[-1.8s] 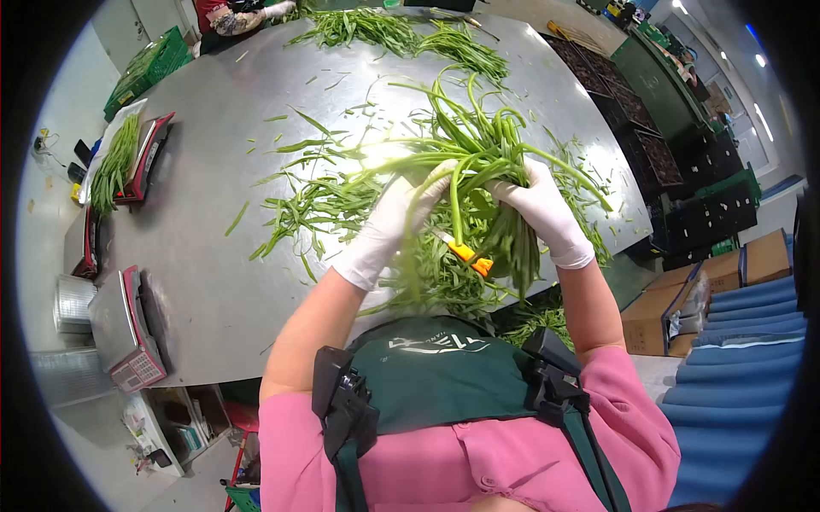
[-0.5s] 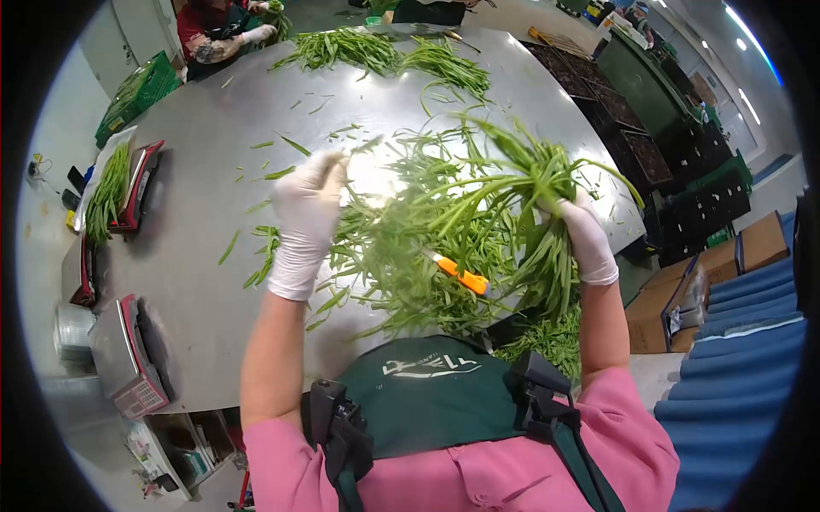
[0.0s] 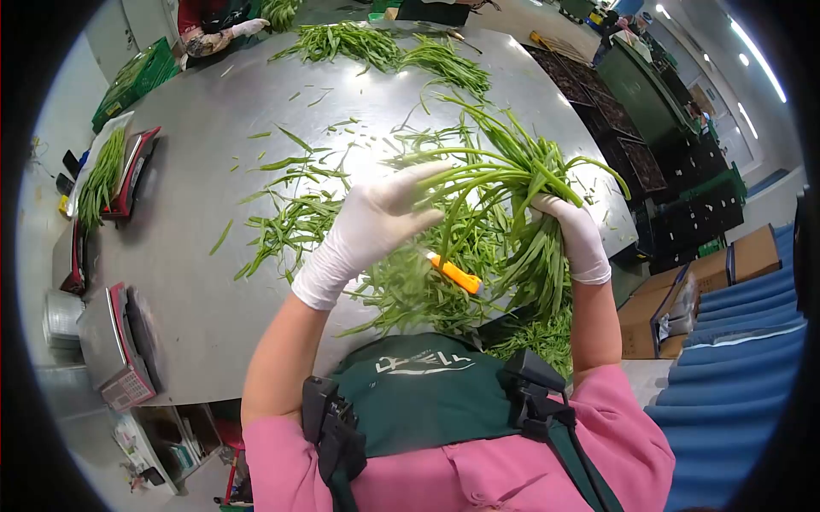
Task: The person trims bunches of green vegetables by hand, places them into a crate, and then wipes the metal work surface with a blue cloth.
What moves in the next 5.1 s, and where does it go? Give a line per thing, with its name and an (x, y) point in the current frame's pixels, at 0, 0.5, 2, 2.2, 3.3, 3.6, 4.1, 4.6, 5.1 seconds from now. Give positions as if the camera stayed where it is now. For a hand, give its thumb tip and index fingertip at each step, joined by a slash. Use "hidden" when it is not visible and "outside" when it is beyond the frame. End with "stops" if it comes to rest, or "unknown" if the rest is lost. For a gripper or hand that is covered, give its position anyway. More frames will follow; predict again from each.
bunch of long green vegetables: (532, 182) (523, 194) (522, 181) (528, 184) (546, 193) (521, 204) (539, 196) (486, 198) (432, 206)
left hand: (436, 214)/(441, 167) (427, 211)/(423, 196) (463, 237)/(465, 231) (440, 233)/(445, 237) (367, 223)/(357, 230) (402, 190)/(453, 230) (384, 211)/(369, 221) (433, 219)/(483, 229) (437, 255)/(438, 265)
right hand: (535, 196)/(527, 188) (534, 211)/(524, 203) (520, 193)/(513, 188) (530, 197)/(521, 190) (546, 205)/(542, 196) (518, 217)/(515, 202) (534, 211)/(527, 196) (496, 205)/(490, 174) (486, 208)/(477, 184)

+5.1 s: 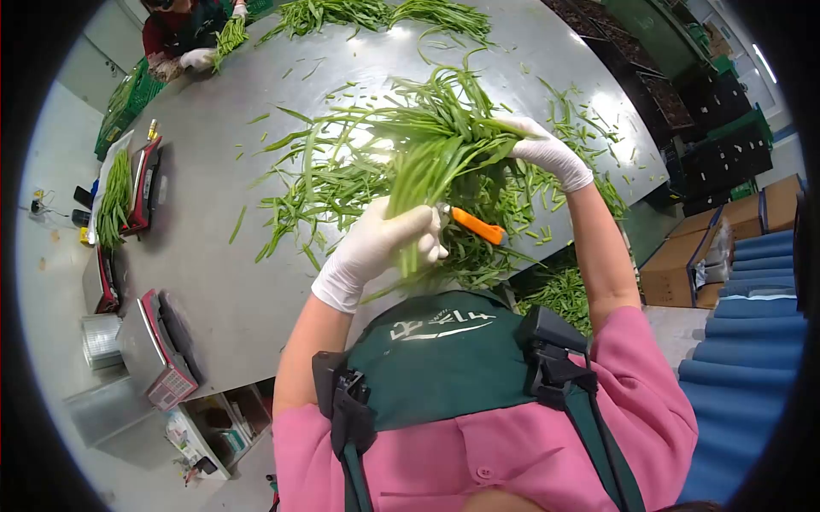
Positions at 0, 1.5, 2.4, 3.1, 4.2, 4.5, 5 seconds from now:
bunch of long green vegetables: (429, 160) (416, 179) (382, 181) (372, 182) (365, 183) (346, 189) (362, 185)
left hand: (432, 214)/(437, 225) (426, 222)/(437, 226) (390, 213)/(408, 216) (387, 214)/(397, 212) (360, 207)/(372, 203) (339, 205)/(349, 202) (393, 216)/(407, 218)
right hand: (492, 154)/(481, 129) (458, 178)/(462, 171) (432, 224)/(426, 211) (412, 239)/(428, 235) (443, 197)/(450, 161) (418, 255)/(416, 242) (416, 248)/(408, 240)

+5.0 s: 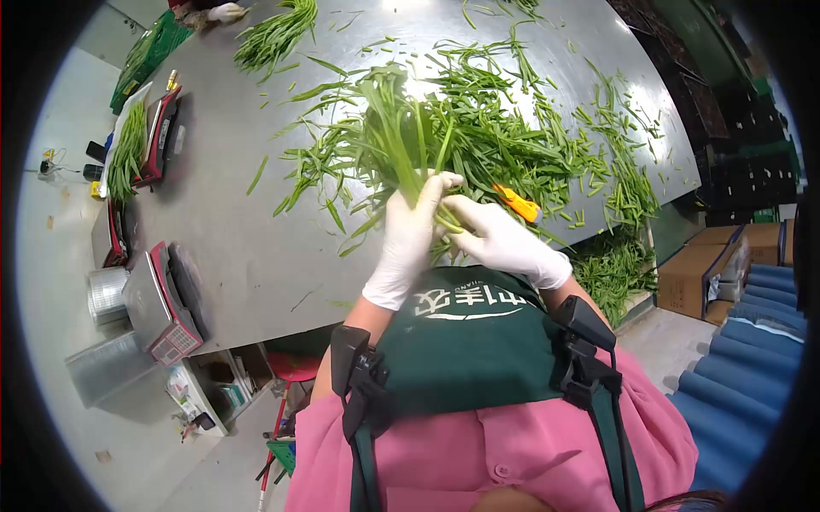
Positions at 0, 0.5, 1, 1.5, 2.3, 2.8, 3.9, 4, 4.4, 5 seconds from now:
bunch of long green vegetables: (404, 141) (451, 140) (460, 144) (458, 150) (473, 146) (448, 142) (458, 148) (463, 151) (449, 138) (445, 141)
left hand: (436, 178)/(450, 183) (467, 206)/(453, 190) (469, 202)/(465, 210) (468, 202)/(471, 214) (480, 212)/(472, 198) (475, 206)/(474, 206) (473, 204)/(473, 201) (477, 207)/(476, 200) (470, 205)/(469, 186) (468, 208)/(467, 196)
right hand: (456, 217)/(447, 207) (466, 168)/(465, 159) (498, 164)/(510, 173) (526, 142)/(530, 148) (465, 200)/(457, 181) (474, 192)/(466, 175) (557, 151)/(557, 133) (510, 170)/(505, 148) (467, 193)/(476, 183) (465, 198)/(470, 188)

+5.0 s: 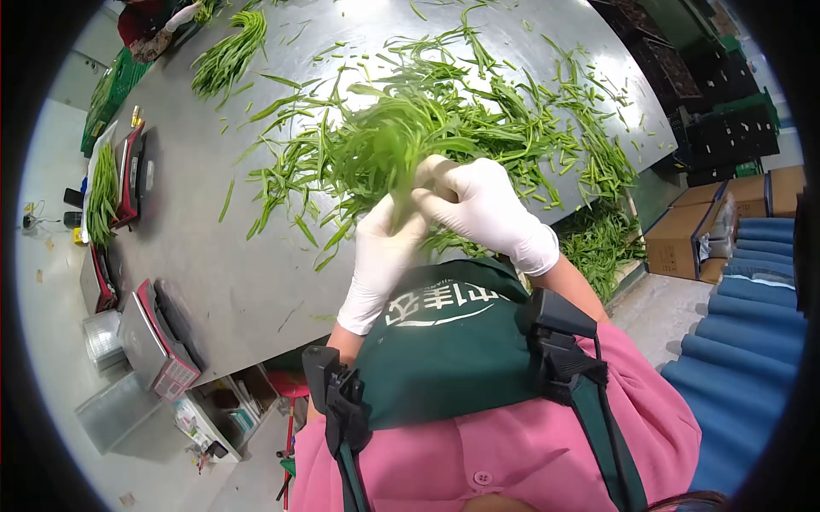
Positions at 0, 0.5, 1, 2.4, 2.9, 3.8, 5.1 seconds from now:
bunch of long green vegetables: (391, 143) (397, 148) (389, 145) (399, 161) (316, 160) (164, 73) (172, 121)
pile of green leaf trimmings: (461, 138) (461, 138) (461, 138) (461, 138) (461, 138) (461, 138) (414, 151)
left hand: (425, 208)/(424, 195) (396, 192)/(420, 197) (377, 189)/(415, 203) (417, 215)/(427, 221) (328, 173)/(355, 177) (132, 106)/(143, 118) (295, 184)/(257, 164)
right hand: (418, 198)/(423, 187) (515, 115)/(515, 103) (418, 161)/(408, 158) (479, 188)/(474, 136) (384, 217)/(377, 188) (406, 87)/(399, 55) (503, 196)/(510, 185)

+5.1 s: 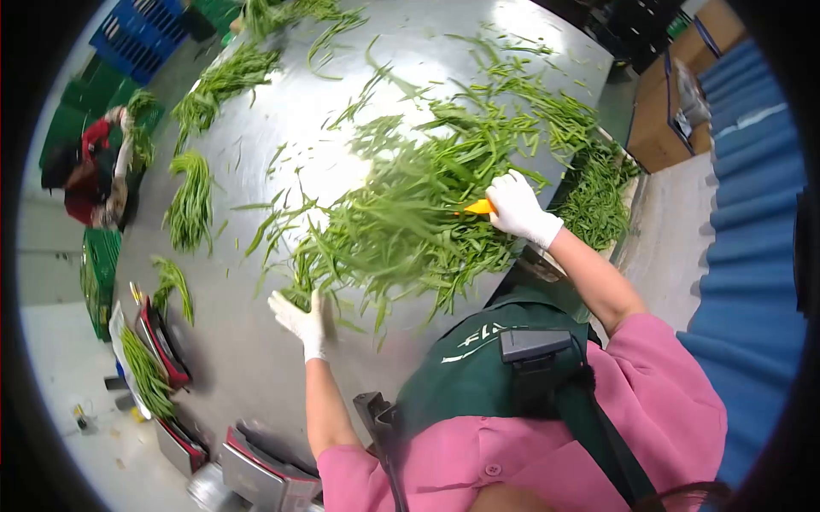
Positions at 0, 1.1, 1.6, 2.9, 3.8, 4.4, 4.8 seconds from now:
orange-handled knife: (479, 207) (659, 263) (658, 240) (602, 186) (557, 165) (590, 172) (492, 215)
pile of green leaf trimmings: (404, 218) (531, 151) (594, 212) stops
left hand: (318, 292)/(275, 291) (555, 168)/(535, 137) (452, 227)/(423, 216) (439, 278)/(405, 281) (404, 235)/(368, 224) (361, 155)/(342, 146) (419, 286)/(422, 292)
right hand: (497, 211)/(497, 199) (662, 285)/(666, 282) (662, 259)/(664, 255) (620, 198)/(619, 196) (578, 184)/(574, 181) (606, 190)/(603, 188) (512, 213)/(511, 217)

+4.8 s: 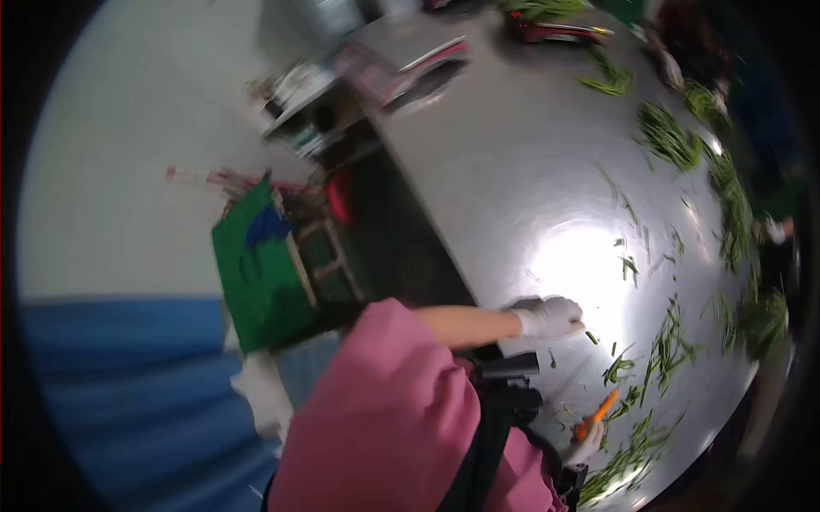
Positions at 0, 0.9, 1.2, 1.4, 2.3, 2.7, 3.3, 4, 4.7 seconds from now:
orange-handled knife: (605, 407) (464, 244) (475, 278) (508, 345) outside outside (550, 499) outside outside
blue cloth: (265, 229) (260, 225) (302, 181) (421, 110) (556, 474) (639, 410) (618, 188) (581, 487) (627, 357)
left hand: (579, 327)/(569, 325) (278, 220)/(267, 216) (295, 180)/(300, 168) (387, 139)/(391, 120) (541, 469)/(554, 467) (641, 403)/(648, 388) (619, 204)/(629, 185) (559, 488)/(571, 494) (618, 369)/(629, 366)
right hand: (595, 421)/(588, 418) (462, 268)/(461, 274) (466, 305)/(459, 306) (494, 370)/(488, 365) outside outside (539, 506)/(537, 499) outside outside

